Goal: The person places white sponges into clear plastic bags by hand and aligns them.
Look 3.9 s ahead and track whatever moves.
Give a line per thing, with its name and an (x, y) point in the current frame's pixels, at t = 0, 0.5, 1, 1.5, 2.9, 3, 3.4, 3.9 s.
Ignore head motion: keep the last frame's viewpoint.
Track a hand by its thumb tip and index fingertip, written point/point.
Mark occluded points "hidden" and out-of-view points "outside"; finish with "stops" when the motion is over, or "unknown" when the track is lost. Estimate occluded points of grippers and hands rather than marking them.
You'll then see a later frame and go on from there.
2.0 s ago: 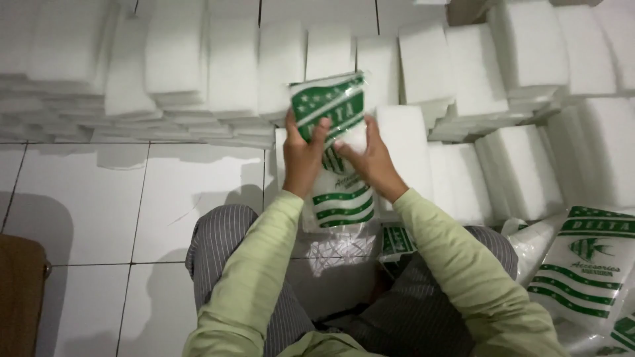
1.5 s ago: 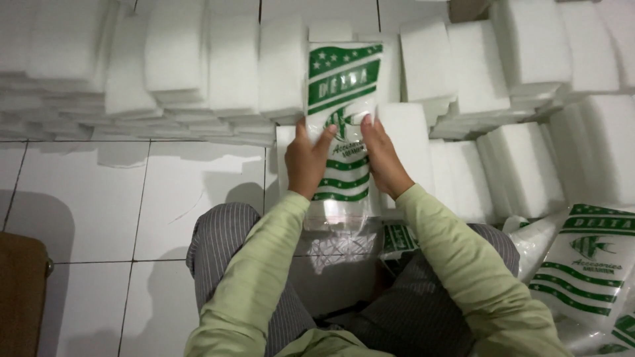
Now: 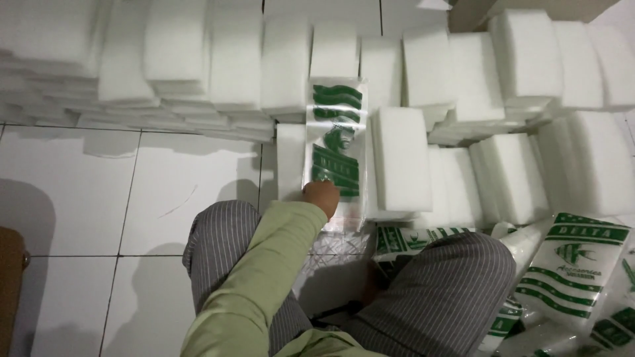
left hand: (327, 203)/(325, 208) (327, 180)/(328, 188) (323, 156)/(327, 164) (325, 133)/(327, 135) (334, 151)/(348, 129) (330, 153)/(345, 130) (323, 162)/(339, 142) (326, 164)/(340, 144)

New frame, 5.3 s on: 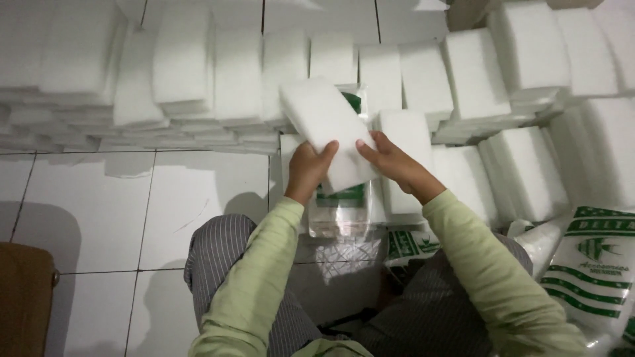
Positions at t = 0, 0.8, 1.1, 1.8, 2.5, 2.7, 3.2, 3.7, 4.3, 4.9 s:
clear plastic bag with green print: (339, 196) (335, 156) (332, 160) (335, 180) (335, 180) (335, 180) (335, 159) (333, 161) (334, 143) (333, 122)
white rectangular sponge: (329, 134) (399, 129) (386, 155) (368, 159) (390, 163) (394, 160) (408, 141) (418, 141) (378, 187) (382, 167)
left hand: (344, 139)/(323, 147) (350, 197)/(336, 196) (345, 186)/(340, 189) (339, 128)/(322, 116) (323, 142)/(330, 133) (325, 140)/(327, 135) (335, 160)/(337, 158) (327, 206)/(322, 208) (327, 155)/(328, 160) (344, 139)/(340, 134)
right hand: (353, 142)/(360, 133) (415, 88)/(407, 96) (392, 116)/(392, 101) (364, 134)/(375, 115) (345, 177)/(341, 133) (351, 155)/(345, 127) (386, 136)/(376, 108) (395, 131)/(388, 108) (362, 180)/(347, 170) (373, 162)/(361, 136)

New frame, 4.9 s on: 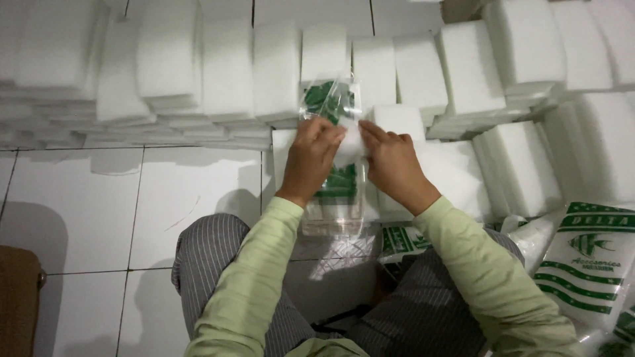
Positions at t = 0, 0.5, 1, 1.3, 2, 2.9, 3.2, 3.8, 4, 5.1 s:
clear plastic bag with green print: (332, 117) (330, 101) (329, 96) (330, 110) (317, 101) (329, 111) (328, 117) (318, 109) (320, 108) (329, 99)
white rectangular sponge: (382, 164) (376, 177) (363, 168) (358, 168) (349, 164) (344, 148) (344, 155) (322, 129) (326, 126) (331, 100)
left hand: (343, 135)/(339, 130) (335, 132)/(331, 129) (332, 122)/(327, 125) (361, 139)/(331, 124) (317, 111)/(306, 110) (333, 120)/(324, 120) (329, 120)/(322, 122) (312, 105)/(307, 108) (323, 114)/(312, 114) (350, 128)/(350, 128)
right hand: (372, 158)/(360, 132) (361, 137)/(374, 119) (349, 143)/(379, 101) (352, 150)/(374, 102) (352, 145)/(379, 131) (357, 146)/(356, 154) (354, 151)/(354, 158) (341, 178)/(346, 163) (341, 168)/(350, 155) (355, 152)/(359, 137)

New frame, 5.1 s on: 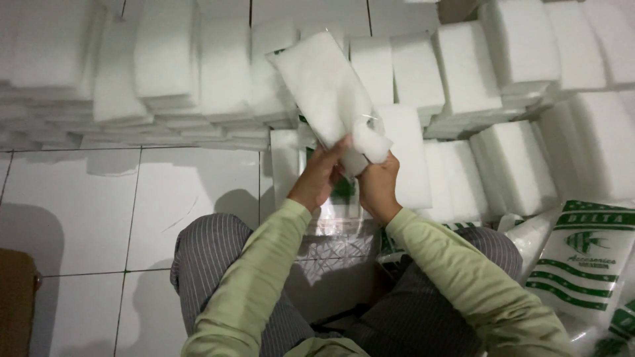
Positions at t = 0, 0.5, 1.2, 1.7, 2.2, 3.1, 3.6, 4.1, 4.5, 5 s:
clear plastic bag with green print: (327, 97) (332, 95) (324, 95) (309, 100) (321, 97) (308, 94) (342, 102) (334, 97) (326, 92) (323, 94)
white rectangular sponge: (329, 99) (332, 95) (324, 93) (309, 94) (315, 83) (301, 76) (340, 80) (332, 71) (322, 65) (319, 73)
left hand: (349, 127)/(348, 126) (363, 127)/(356, 132) (360, 131)/(352, 131) (322, 110)/(308, 111) (328, 109)/(312, 109) (308, 105)/(281, 97) (325, 115)/(307, 96) (315, 114)/(315, 105) (299, 108)/(315, 113) (304, 113)/(317, 114)
right hand: (353, 151)/(358, 136) (357, 150)/(356, 146) (364, 144)/(359, 139) (341, 155)/(345, 160) (344, 143)/(347, 151) (338, 199)/(329, 197) (371, 111)/(372, 100) (390, 107)/(389, 98) (306, 188)/(306, 180) (303, 186)/(308, 186)

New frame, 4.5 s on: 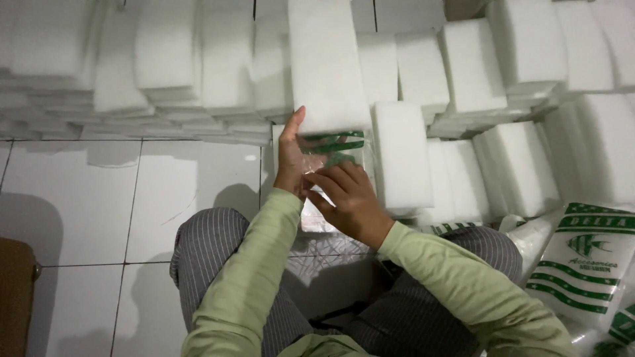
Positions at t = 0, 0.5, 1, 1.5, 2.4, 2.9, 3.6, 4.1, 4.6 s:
clear plastic bag with green print: (328, 89) (325, 91) (316, 96) (320, 94) (308, 90) (297, 86) (309, 95) (346, 120) (344, 138)
white rectangular sponge: (325, 61) (322, 69) (309, 74) (314, 71) (298, 72) (286, 70) (300, 75) (348, 107) (344, 151)
left hand: (301, 105)/(317, 110) (306, 110)/(319, 111) (299, 101)/(294, 92) (298, 100)/(290, 95) (285, 101)/(276, 94) (281, 97)/(266, 93) (293, 103)/(276, 97) (305, 98)/(309, 102) (310, 121)/(311, 96)
right hand: (307, 186)/(307, 178) (304, 184)/(309, 185) (326, 175)/(326, 183) (312, 186)/(311, 176) (418, 124)/(416, 133) (372, 215)/(363, 207) (354, 204)/(349, 203) (369, 130)/(369, 100) (377, 122)/(374, 91)

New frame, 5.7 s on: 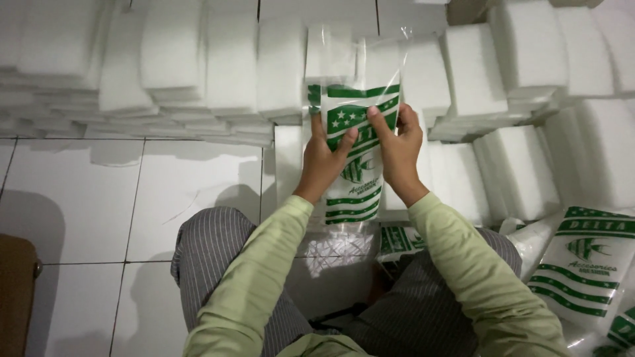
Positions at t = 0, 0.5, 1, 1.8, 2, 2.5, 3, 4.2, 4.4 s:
clear plastic bag with green print: (357, 144) (353, 136) (330, 125) (354, 147) (357, 152) (348, 161) (340, 153) (341, 82) (333, 106)
white rectangular sponge: (355, 159) (352, 150) (332, 141) (353, 159) (355, 164) (346, 173) (338, 168) (339, 70) (330, 96)
left hand: (362, 125)/(325, 101) (359, 126)/(328, 107) (334, 114)/(303, 102) (332, 109)/(339, 100) (326, 105)/(337, 103) (319, 102)/(323, 94) (301, 96)/(303, 103) (298, 95)/(301, 101) (301, 108)/(302, 115)
right hand: (373, 110)/(383, 115) (408, 96)/(380, 101) (352, 133)/(356, 117) (426, 86)/(415, 71) (419, 76)/(416, 80) (422, 84)/(447, 73) (408, 119)/(391, 119) (419, 97)/(412, 105) (388, 112)/(385, 119)

